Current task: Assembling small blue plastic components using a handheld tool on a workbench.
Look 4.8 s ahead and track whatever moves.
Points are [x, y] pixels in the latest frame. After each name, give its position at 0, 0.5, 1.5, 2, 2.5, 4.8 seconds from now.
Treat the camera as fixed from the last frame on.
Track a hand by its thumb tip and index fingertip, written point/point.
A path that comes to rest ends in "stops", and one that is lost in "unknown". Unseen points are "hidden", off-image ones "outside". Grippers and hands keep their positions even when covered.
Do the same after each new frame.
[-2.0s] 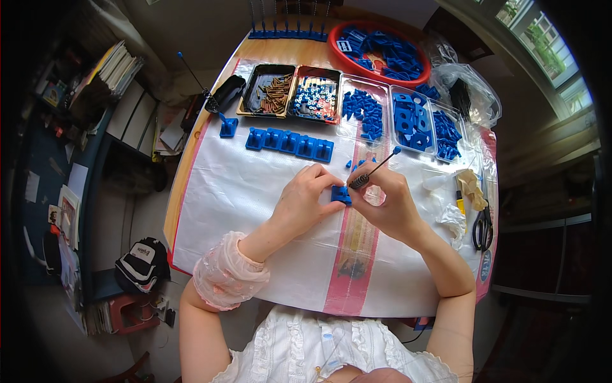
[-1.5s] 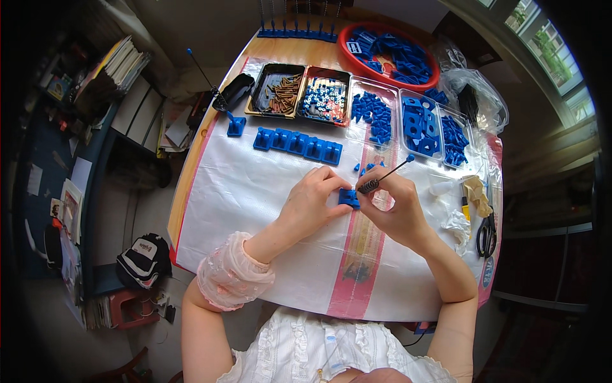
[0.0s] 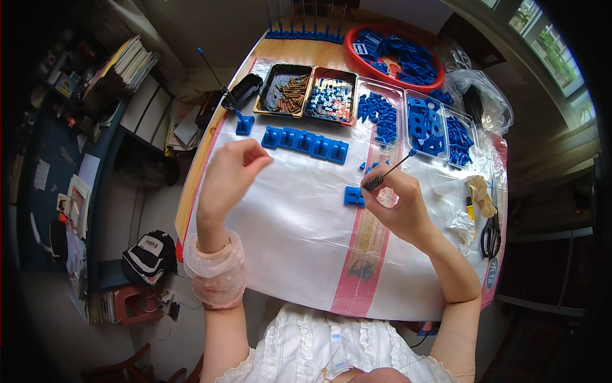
coiled antenna on blue base: [229, 99] [228, 98] [209, 105] [219, 104] [223, 104] [225, 104]
left hand: [269, 159]/[265, 157] [235, 114]/[231, 101] [220, 112]/[227, 105] [225, 111]/[230, 107] stops

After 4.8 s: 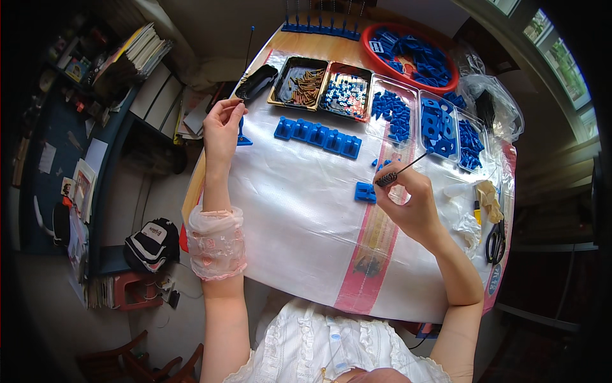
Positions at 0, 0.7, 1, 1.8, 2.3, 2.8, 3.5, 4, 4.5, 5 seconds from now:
black coiled antenna rod with blue tip: [398, 172] hidden hidden hidden [397, 172] [397, 173] [398, 174] [402, 177] [407, 178] [411, 179]
left hand: [242, 103]/[242, 100] [245, 108]/[241, 105] [242, 103]/[239, 100] [258, 117]/[249, 106] [248, 123]/[249, 112] [256, 121]/[242, 114] [250, 110]/[231, 109] [352, 179]/[347, 175] [360, 202]/[359, 182] [362, 202]/[360, 183]

